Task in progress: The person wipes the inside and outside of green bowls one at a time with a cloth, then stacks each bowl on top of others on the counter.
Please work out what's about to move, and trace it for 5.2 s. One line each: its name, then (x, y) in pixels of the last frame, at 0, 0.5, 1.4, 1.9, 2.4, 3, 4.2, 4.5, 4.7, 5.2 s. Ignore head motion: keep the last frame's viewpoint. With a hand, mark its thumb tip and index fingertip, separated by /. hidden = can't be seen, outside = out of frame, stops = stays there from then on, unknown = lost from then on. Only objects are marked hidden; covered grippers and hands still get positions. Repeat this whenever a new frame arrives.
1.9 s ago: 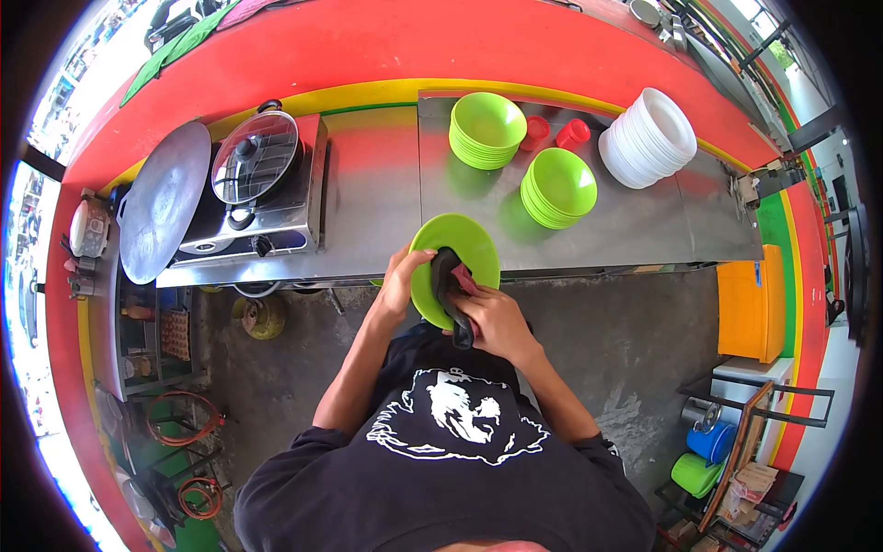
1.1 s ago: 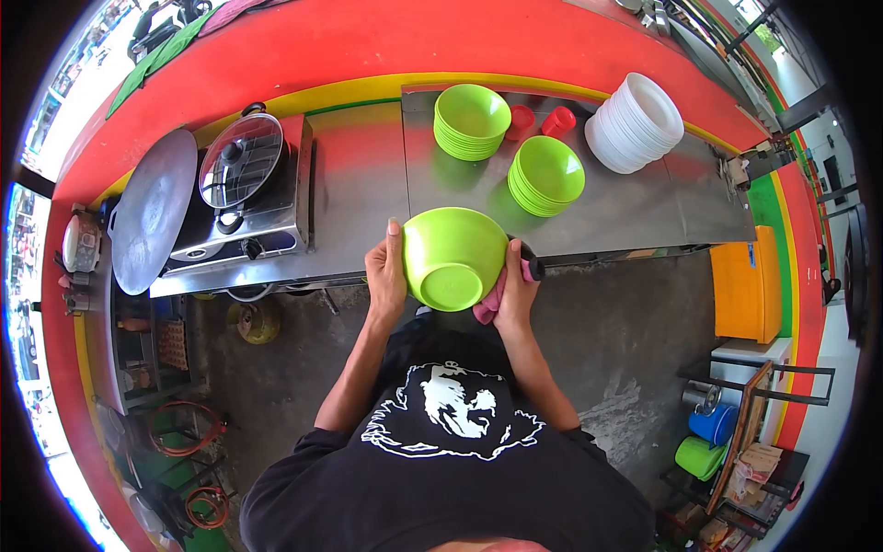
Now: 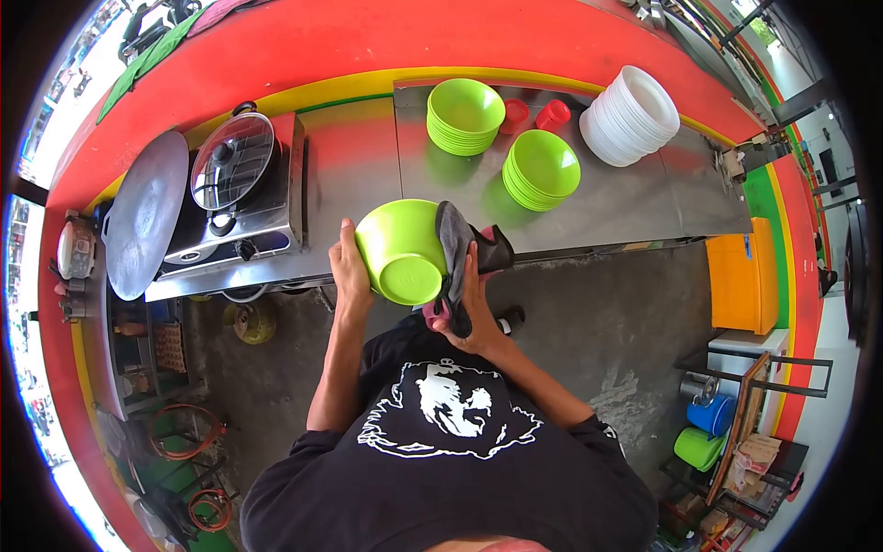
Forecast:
green bowl: (408, 251) (421, 291) (427, 280) (427, 244) (423, 273) (418, 231) (423, 272) (422, 228) (429, 226) (432, 251)
grey and pink cloth: (465, 262) (431, 246) (454, 236) (473, 237) (448, 230) (460, 211) (445, 225) (468, 219) (475, 224) (471, 237)
left hand: (340, 219)/(370, 243) (390, 221)/(399, 254) (415, 209)/(411, 245) (379, 192)/(387, 240) (413, 206)/(406, 243) (366, 188)/(386, 231) (405, 199)/(414, 232) (365, 197)/(397, 213) (371, 212)/(401, 214) (402, 195)/(425, 221)
right hand: (427, 321)/(470, 253) (421, 296)/(419, 248) (437, 283)/(439, 238) (457, 273)/(484, 219) (433, 273)/(439, 225) (450, 248)/(463, 198) (432, 267)/(429, 221) (454, 245)/(478, 199) (468, 241)/(494, 201) (465, 248)/(471, 205)

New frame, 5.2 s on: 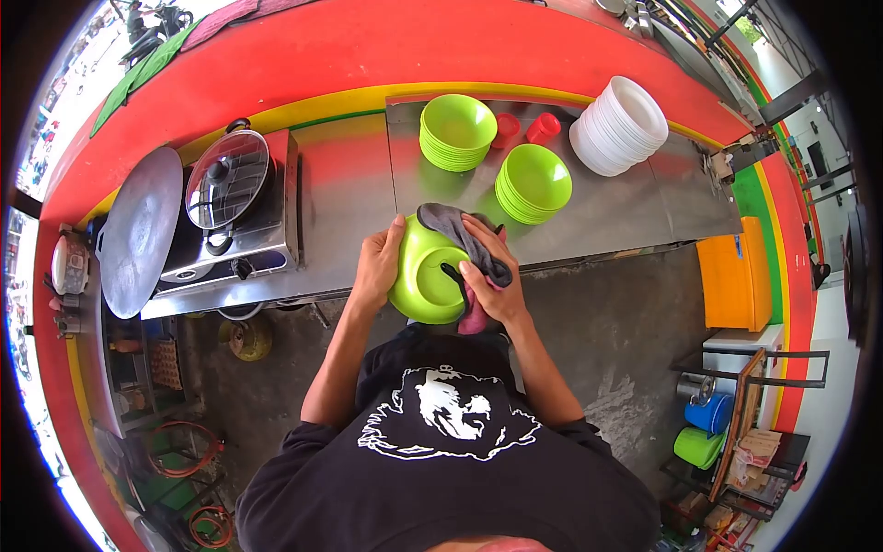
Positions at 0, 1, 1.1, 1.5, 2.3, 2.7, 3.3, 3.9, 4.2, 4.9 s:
green bowl: (430, 270) (430, 232) (437, 232) (455, 254) (552, 239) (554, 201) (545, 181) stops
grey and pink cloth: (469, 255) (432, 244) (436, 239) (489, 245) (571, 258) (596, 216) (587, 185) (585, 186) (595, 195) (519, 171)
left hand: (400, 215)/(422, 240) (362, 228)/(402, 232) (371, 223)/(412, 231) (426, 223)/(434, 261) (552, 218)/(539, 205) (531, 191)/(523, 157) (519, 179)/(517, 152) (522, 174)/(509, 158) (507, 181)/(495, 168) (450, 170)/(439, 161)
right hand: (463, 267)/(468, 224) (401, 304)/(410, 252) (409, 291)/(416, 242) (487, 243)/(495, 209) (591, 236)/(567, 231) (592, 206)/(593, 202) (579, 178)/(582, 176) (579, 179)/(583, 176) (594, 182)/(597, 183) (519, 151)/(519, 146)

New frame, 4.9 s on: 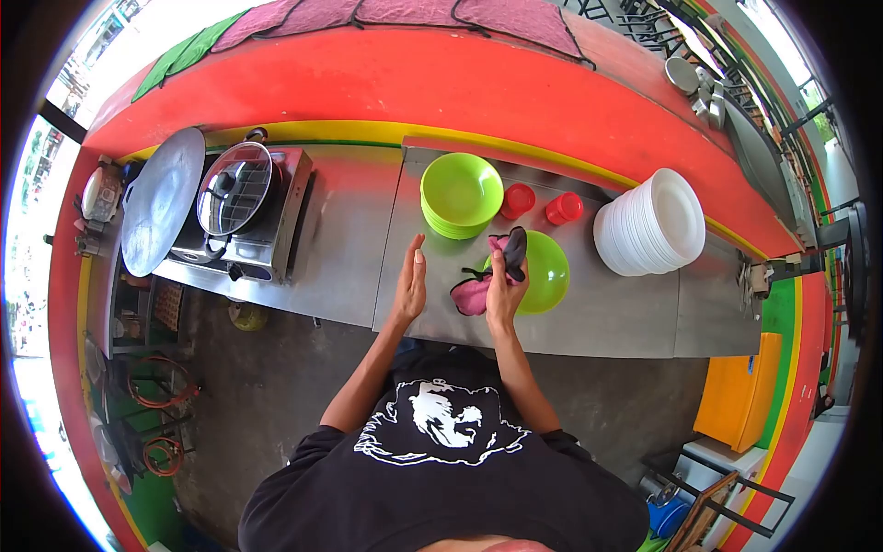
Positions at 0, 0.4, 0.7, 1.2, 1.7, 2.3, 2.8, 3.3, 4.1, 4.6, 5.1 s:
green bowl: (462, 189) (462, 189) (461, 188) (460, 186) (449, 212) (457, 294) (502, 379) (532, 465) (509, 498) (497, 480) (469, 479)
grey and pink cloth: (493, 273) (488, 227) (490, 221) (490, 222) (490, 254) (456, 295) (516, 380) (538, 460) (521, 487) (497, 485) (458, 484)
left hand: (419, 254)/(420, 235) (421, 198)/(420, 183) (431, 181)/(426, 163) (442, 191)/(430, 163) (406, 186)/(426, 179) (425, 254)/(445, 253) (493, 339)/(504, 326) (545, 446)/(546, 434) (530, 499)/(536, 483) (501, 479)/(506, 456) (464, 467)/(467, 447)
right hand: (498, 251)/(505, 242) (494, 201)/(501, 202) (489, 196)/(497, 198) (495, 195)/(496, 202) (510, 219)/(508, 219) (429, 327)/(452, 293) (486, 387)/(503, 375) (518, 455)/(533, 452) (502, 489)/(518, 489) (471, 493)/(489, 485) (420, 507)/(444, 490)

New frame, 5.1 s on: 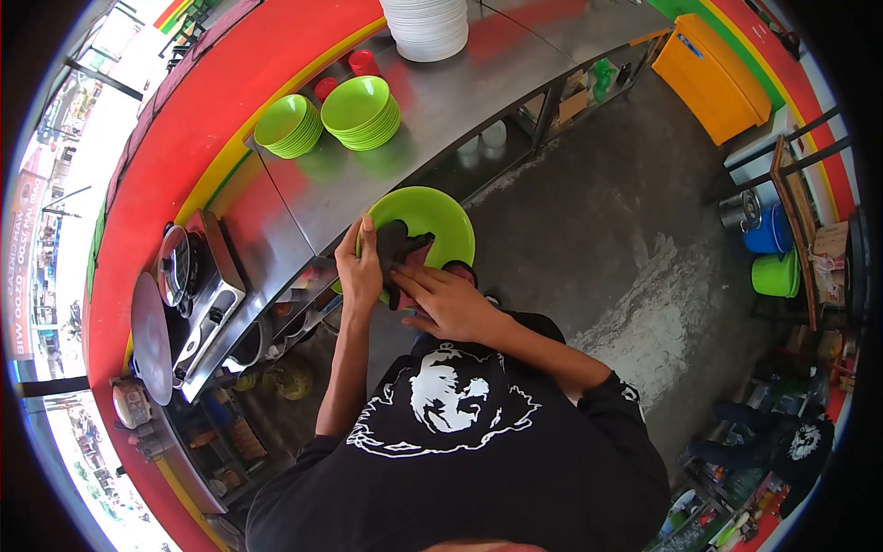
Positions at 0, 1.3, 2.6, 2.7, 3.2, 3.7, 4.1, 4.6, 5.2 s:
green bowl: (417, 246) (437, 225) (422, 224) (420, 227) (425, 225) (429, 221) (433, 204) (420, 215) (403, 213)
grey and pink cloth: (406, 257) (426, 246) (411, 239) (415, 237) (417, 234) (412, 232) (417, 212) (419, 234) (463, 210)
left hand: (367, 219)/(374, 214) (416, 228)/(416, 201) (375, 229)/(395, 207) (379, 228)/(400, 205) (392, 221)/(407, 199) (393, 220)/(412, 200) (424, 222)/(412, 183) (381, 199)/(400, 192) (336, 196)/(369, 199)
right hand: (407, 323)/(395, 273) (432, 291)/(417, 257) (428, 287)/(405, 254) (433, 283)/(410, 251) (434, 280)/(412, 246) (425, 285)/(406, 247) (421, 272)/(410, 235) (436, 273)/(418, 249) (457, 194)/(450, 186)

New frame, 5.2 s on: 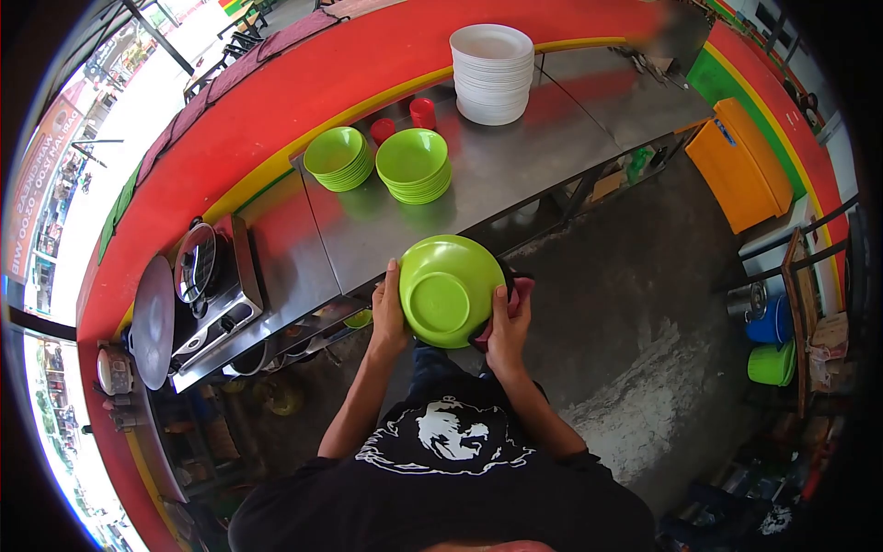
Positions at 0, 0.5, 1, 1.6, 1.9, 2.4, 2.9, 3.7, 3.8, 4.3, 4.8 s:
green bowl: (451, 291) (453, 341) (476, 292) (478, 278) (489, 291) (476, 314) (438, 244) (359, 228) (354, 218) (382, 175) (405, 144)
grey and pink cloth: (506, 301) (445, 288) (527, 291) (535, 263) (546, 291) (497, 257) (475, 268) (398, 217) (414, 217) (434, 182) (444, 147)
left hand: (390, 261)/(419, 268) (431, 284)/(441, 280) (421, 253)/(450, 271) (419, 249)/(456, 265) (436, 273)/(457, 296) (463, 257)/(476, 284) (381, 244)/(413, 236) (325, 187)/(320, 216) (310, 180)/(306, 205) (350, 155)/(362, 143) (375, 142)/(373, 119)
right hand: (506, 287)/(498, 274) (456, 333)/(443, 300) (491, 338)/(512, 300) (504, 299)/(538, 264) (519, 289)/(541, 254) (484, 322)/(499, 272) (436, 312)/(442, 278) (403, 200)/(405, 199) (412, 204)/(409, 209) (432, 163)/(431, 163) (444, 134)/(446, 134)

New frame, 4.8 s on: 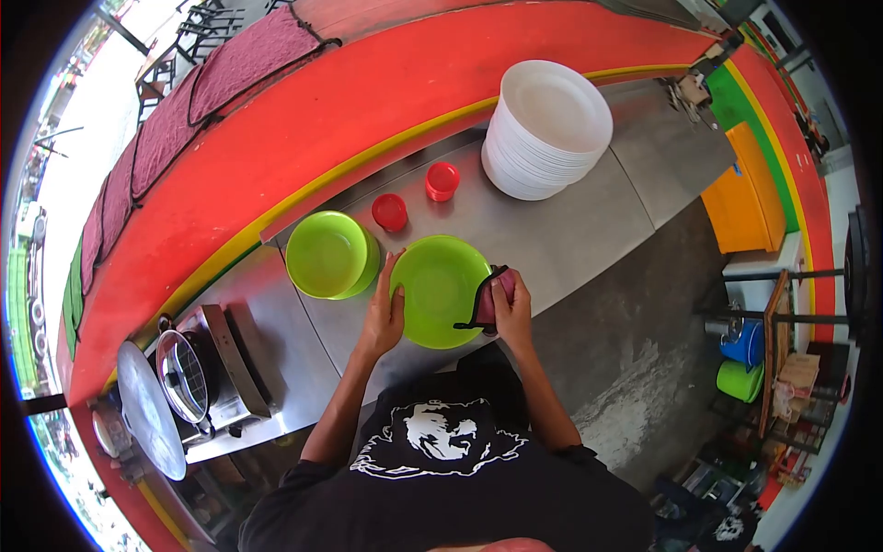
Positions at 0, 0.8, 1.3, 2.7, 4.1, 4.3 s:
green bowl: (327, 254) (327, 254) (327, 254) (324, 255) (283, 296) (288, 311)
grey and pink cloth: (493, 299) (485, 275) (497, 278) (351, 309) (333, 355) (340, 371)
left hand: (399, 290)/(392, 252) (401, 293)/(385, 261) (405, 298)/(387, 274) (304, 282)/(284, 263) (250, 331)/(250, 304) (242, 339)/(256, 312)
right hand: (494, 280)/(494, 272) (479, 255)/(480, 249) (497, 248)/(491, 249) (343, 289)/(358, 276) (323, 337)/(326, 310) (331, 353)/(331, 326)

